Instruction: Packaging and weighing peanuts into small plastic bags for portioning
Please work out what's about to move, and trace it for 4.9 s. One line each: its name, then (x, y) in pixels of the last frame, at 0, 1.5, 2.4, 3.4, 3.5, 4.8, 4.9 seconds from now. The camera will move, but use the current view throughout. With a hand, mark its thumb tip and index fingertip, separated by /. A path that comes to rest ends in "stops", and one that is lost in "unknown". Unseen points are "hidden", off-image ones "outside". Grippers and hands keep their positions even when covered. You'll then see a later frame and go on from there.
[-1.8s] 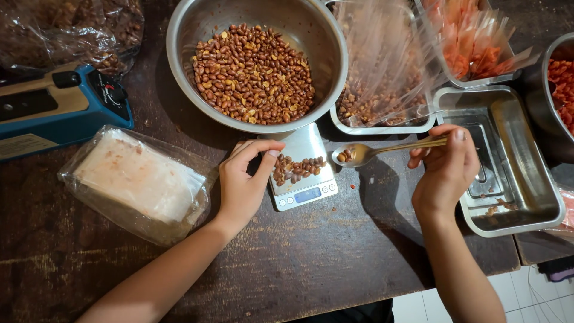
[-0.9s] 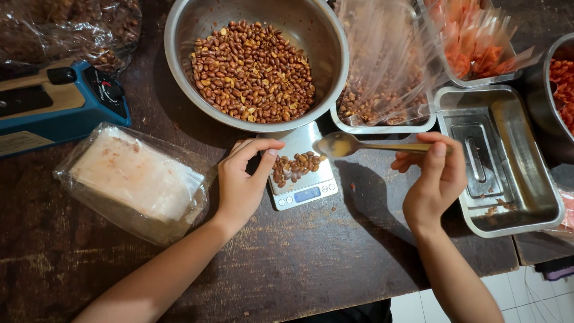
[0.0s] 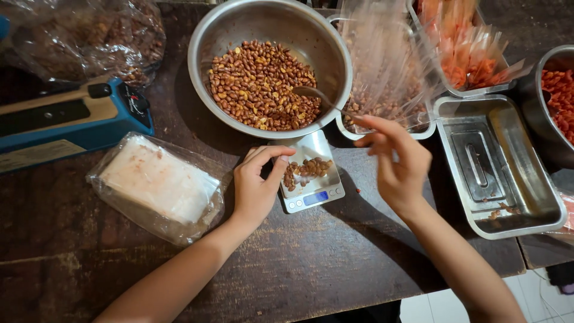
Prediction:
metal spoon: (336, 108) (313, 120) stops
small clear plastic bag of peanuts: (306, 170) (317, 177) (325, 192) (324, 190) stops
left hand: (285, 156)/(293, 154) (298, 167)/(306, 168) (326, 195)/(324, 186) (323, 188)/(322, 187) (323, 188)/(322, 188) (321, 188)/(326, 181) (320, 187)/(323, 182)
right hand: (380, 132)/(364, 119) (348, 173)/(349, 171) (353, 191)/(360, 177) (331, 190)/(332, 185) stops

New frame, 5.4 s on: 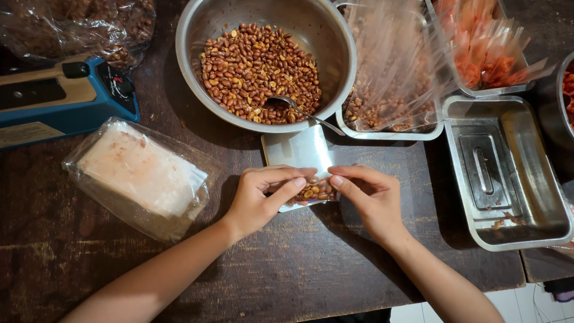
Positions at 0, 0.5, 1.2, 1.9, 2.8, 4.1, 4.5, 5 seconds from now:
small clear plastic bag of peanuts: (315, 187) (316, 186) (318, 187) (320, 184) (318, 187) (319, 183) (416, 133) (492, 100)
left hand: (303, 179)/(311, 176) (305, 178)/(314, 168) (299, 175)/(305, 165) (308, 186)/(310, 173) (316, 196)/(317, 174) (306, 201)/(316, 172) (293, 182)/(309, 168) (292, 177)/(307, 170)
right hand: (332, 179)/(331, 171) (335, 178)/(332, 173) (339, 181)/(335, 175) (350, 184)/(332, 185) (324, 195)/(324, 180) (330, 188)/(330, 180) (433, 145)/(444, 144) (503, 117)/(511, 115)

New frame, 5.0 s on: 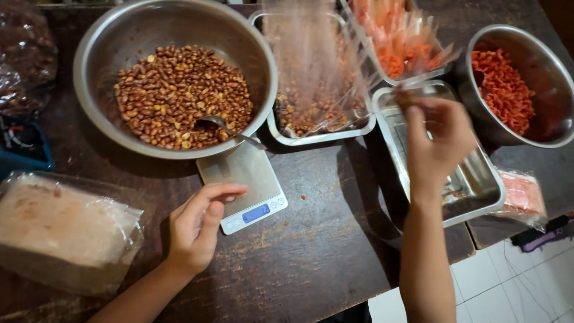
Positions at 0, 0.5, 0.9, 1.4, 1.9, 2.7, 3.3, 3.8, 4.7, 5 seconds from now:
small clear plastic bag of peanuts: (404, 92) (365, 109) (361, 103) (361, 102) (358, 104) hidden hidden hidden hidden hidden
small clear plastic bag of peanuts: hidden hidden hidden hidden hidden hidden hidden (117, 260) (190, 193) (209, 195)
left hand: (218, 203)/(240, 191) (217, 207)/(234, 190) (218, 206)/(235, 190) (219, 205)/(236, 190) (220, 202)/(236, 189) (236, 209)/(244, 203) (108, 272)/(120, 263) (76, 277)/(98, 249) (213, 203)/(196, 182) (209, 198)/(212, 191)
right hand: (416, 106)/(421, 104) (370, 115)/(370, 106) (368, 114)/(364, 104) (369, 123)/(371, 109) (365, 123)/(384, 95) (253, 207)/(249, 206) (138, 281)/(127, 281) (136, 278)/(130, 272) (201, 189)/(172, 174) (222, 180)/(213, 181)

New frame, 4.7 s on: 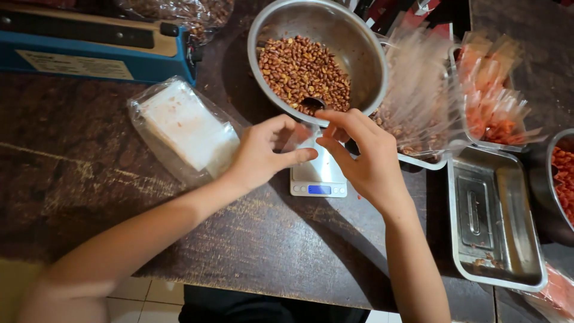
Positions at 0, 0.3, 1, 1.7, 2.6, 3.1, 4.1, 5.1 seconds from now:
metal spoon: (323, 109) (323, 109) (323, 109) (323, 109) (336, 111) (350, 101) (342, 100) (371, 123)
small clear plastic bag of peanuts: (308, 139) (313, 149) (310, 147) (314, 155) (317, 158) (317, 157) (313, 155) (312, 148)
left hand: (315, 156)/(307, 137) (307, 154)/(309, 151) (309, 163)/(308, 141) (312, 172)/(311, 155) (308, 164)/(311, 160) (308, 158)/(312, 158) (304, 153)/(309, 149) (295, 147)/(299, 138)
right hand: (321, 139)/(317, 116) (332, 142)/(329, 137) (321, 146)/(322, 149) (326, 173)/(320, 165) (357, 128)/(352, 112) (378, 97)/(369, 88) (385, 97)/(377, 88) (428, 85)/(416, 83)

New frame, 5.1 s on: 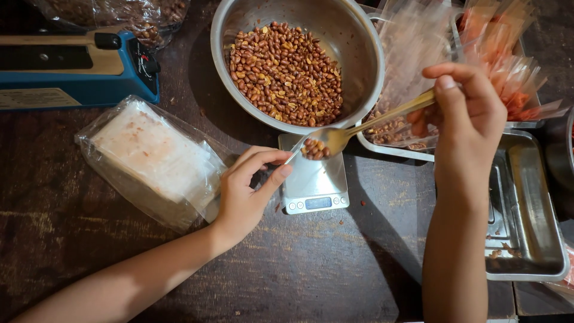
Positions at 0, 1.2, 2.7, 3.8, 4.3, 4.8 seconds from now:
metal spoon: (372, 123) (317, 101) (337, 96) (421, 165) (420, 163) (401, 169)
left hand: (286, 168)/(290, 155) (291, 167)/(296, 161) (304, 177)/(306, 163) (307, 185)/(313, 171) (297, 182)/(310, 170) (297, 181)/(312, 172)
right hand: (442, 78)/(426, 76) (350, 110)/(337, 97) (398, 104)/(378, 104) (498, 177)/(473, 169) (493, 170)/(465, 164) (468, 171)/(440, 167)

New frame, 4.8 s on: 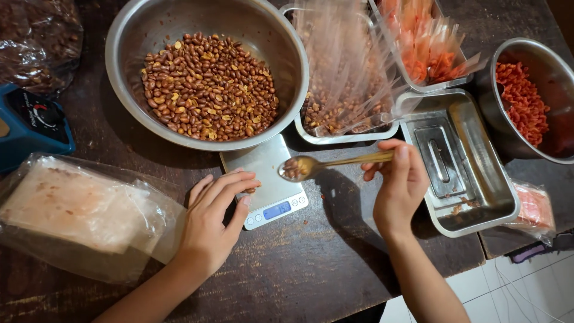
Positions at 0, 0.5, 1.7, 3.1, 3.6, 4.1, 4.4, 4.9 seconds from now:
metal spoon: (341, 162) (339, 167) (262, 119) (291, 141) (350, 146) (370, 139) (355, 147) (339, 156)
left hand: (244, 199)/(258, 185) (249, 201)/(256, 186) (227, 190)/(237, 189) (231, 190)/(240, 192) (248, 198)/(247, 184) (243, 197)/(252, 184) (243, 196)/(250, 184) (241, 193)/(243, 179)
right hand: (403, 148)/(380, 149) (402, 168)/(383, 159) (303, 129)/(291, 114) (358, 141)/(338, 134) (415, 126)/(394, 125) (437, 125)/(412, 121) (416, 125)/(395, 126) (401, 146)/(378, 136)

